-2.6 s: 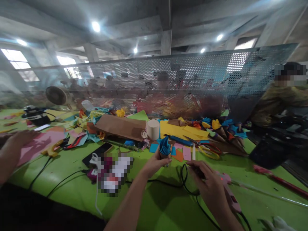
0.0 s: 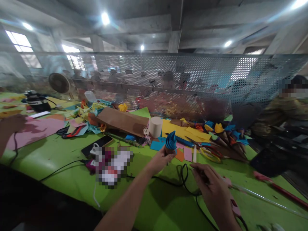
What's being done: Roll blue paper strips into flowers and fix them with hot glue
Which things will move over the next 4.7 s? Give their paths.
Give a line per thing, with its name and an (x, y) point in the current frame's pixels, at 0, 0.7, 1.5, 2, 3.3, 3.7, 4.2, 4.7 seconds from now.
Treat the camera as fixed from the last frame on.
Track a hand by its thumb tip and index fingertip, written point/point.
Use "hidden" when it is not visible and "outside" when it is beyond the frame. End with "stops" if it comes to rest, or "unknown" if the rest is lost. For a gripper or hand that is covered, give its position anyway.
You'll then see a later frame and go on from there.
blue paper flower with brown cone: (171, 143) (172, 143) (172, 143) (172, 143) (178, 148) (178, 147) (177, 146) (171, 142)
left hand: (177, 153)/(174, 152) (177, 153)/(172, 154) (176, 154)/(173, 152) (174, 152)/(174, 152) (179, 156)/(180, 159) (178, 155)/(179, 159) (176, 153)/(179, 157) (175, 151)/(175, 151)
right hand: (194, 171)/(191, 167) (194, 171)/(192, 167) (195, 171)/(192, 167) (195, 171)/(193, 168) (187, 174)/(182, 155) (188, 175)/(182, 154) (188, 178)/(182, 154) (189, 173)/(188, 178)

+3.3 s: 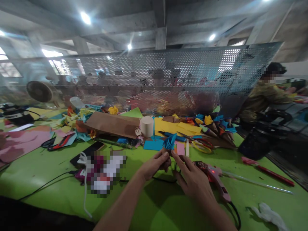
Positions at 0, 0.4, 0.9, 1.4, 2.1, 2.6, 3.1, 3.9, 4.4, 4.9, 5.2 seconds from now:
blue paper flower with brown cone: (169, 145) (168, 144) (168, 143) (162, 140) (152, 143) stops
left hand: (169, 153)/(171, 155) (168, 152)/(171, 155) (167, 151)/(171, 154) (165, 149)/(167, 148) (153, 151)/(149, 150) (174, 153)/(176, 154) (170, 159)/(170, 160) (170, 154)/(171, 157) (170, 155)/(172, 157) (171, 156)/(171, 159) (169, 158)/(171, 160)
right hand: (179, 169)/(172, 152) (180, 171)/(173, 151) (181, 173)/(172, 151) (180, 169)/(180, 173) (181, 167)/(178, 168) (184, 164)/(177, 157) (178, 169)/(174, 160) (187, 164)/(177, 155) (181, 170)/(174, 157) (179, 170)/(173, 158) (178, 170)/(173, 159)

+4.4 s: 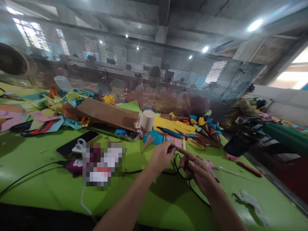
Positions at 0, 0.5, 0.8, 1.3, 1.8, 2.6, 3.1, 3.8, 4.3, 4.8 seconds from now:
blue paper flower with brown cone: (151, 139) (151, 139) (151, 139) (151, 139) (151, 139) (151, 139) (147, 137) (161, 138) (161, 138) (154, 133)
pink hot glue gun: (209, 167) (209, 167) (209, 167) (209, 167) (219, 165) (224, 164) stops
left hand: (174, 149)/(175, 150) (175, 150)/(175, 152) (173, 151)/(175, 153) (167, 147)/(168, 151) (169, 151)/(169, 152) (171, 148)/(173, 151) (151, 140)/(147, 138) (160, 145)/(157, 141) (162, 145)/(157, 142) (157, 142)/(155, 142)
right hand: (188, 161)/(179, 150) (186, 162)/(178, 151) (184, 162)/(177, 152) (211, 163)/(212, 162) (222, 173)/(223, 165) (183, 158)/(174, 151) (191, 155)/(186, 151) (191, 156)/(185, 155) (186, 156)/(181, 156) unknown

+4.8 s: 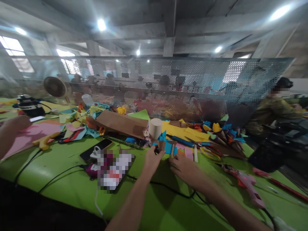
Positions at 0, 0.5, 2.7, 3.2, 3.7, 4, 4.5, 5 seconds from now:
blue paper flower with brown cone: (162, 141) (164, 150) (165, 144) stops
small clear plastic bag of dark pieces: (147, 140) (147, 140) (147, 140) (146, 136) (164, 139) (177, 149) (179, 152) (183, 152)
left hand: (164, 150)/(162, 150) (168, 155)/(162, 154) unknown

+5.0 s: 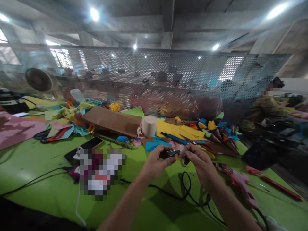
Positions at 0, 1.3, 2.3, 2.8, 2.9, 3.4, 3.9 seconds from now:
small clear plastic bag of dark pieces: (176, 152) (174, 153) (171, 155) (171, 157) (171, 157) stops
left hand: (178, 159)/(173, 150) (175, 159)/(174, 156) (174, 155)/(172, 154) (172, 158)/(168, 154) (171, 160)/(169, 155) (174, 156)/(171, 156) (177, 157)/(172, 159)
right hand: (184, 150)/(184, 156) (180, 154)/(181, 152) (178, 157)/(175, 152) (176, 159)/(174, 156) stops

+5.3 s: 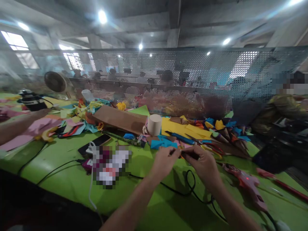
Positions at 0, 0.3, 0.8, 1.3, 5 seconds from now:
left hand: (181, 150)/(181, 156) (182, 152)/(182, 156) (174, 147)/(174, 148) (173, 145)/(171, 154) unknown
right hand: (182, 154)/(181, 153) (182, 155)/(178, 153) (181, 154)/(176, 149) (181, 154)/(179, 150) (156, 170)/(152, 145)

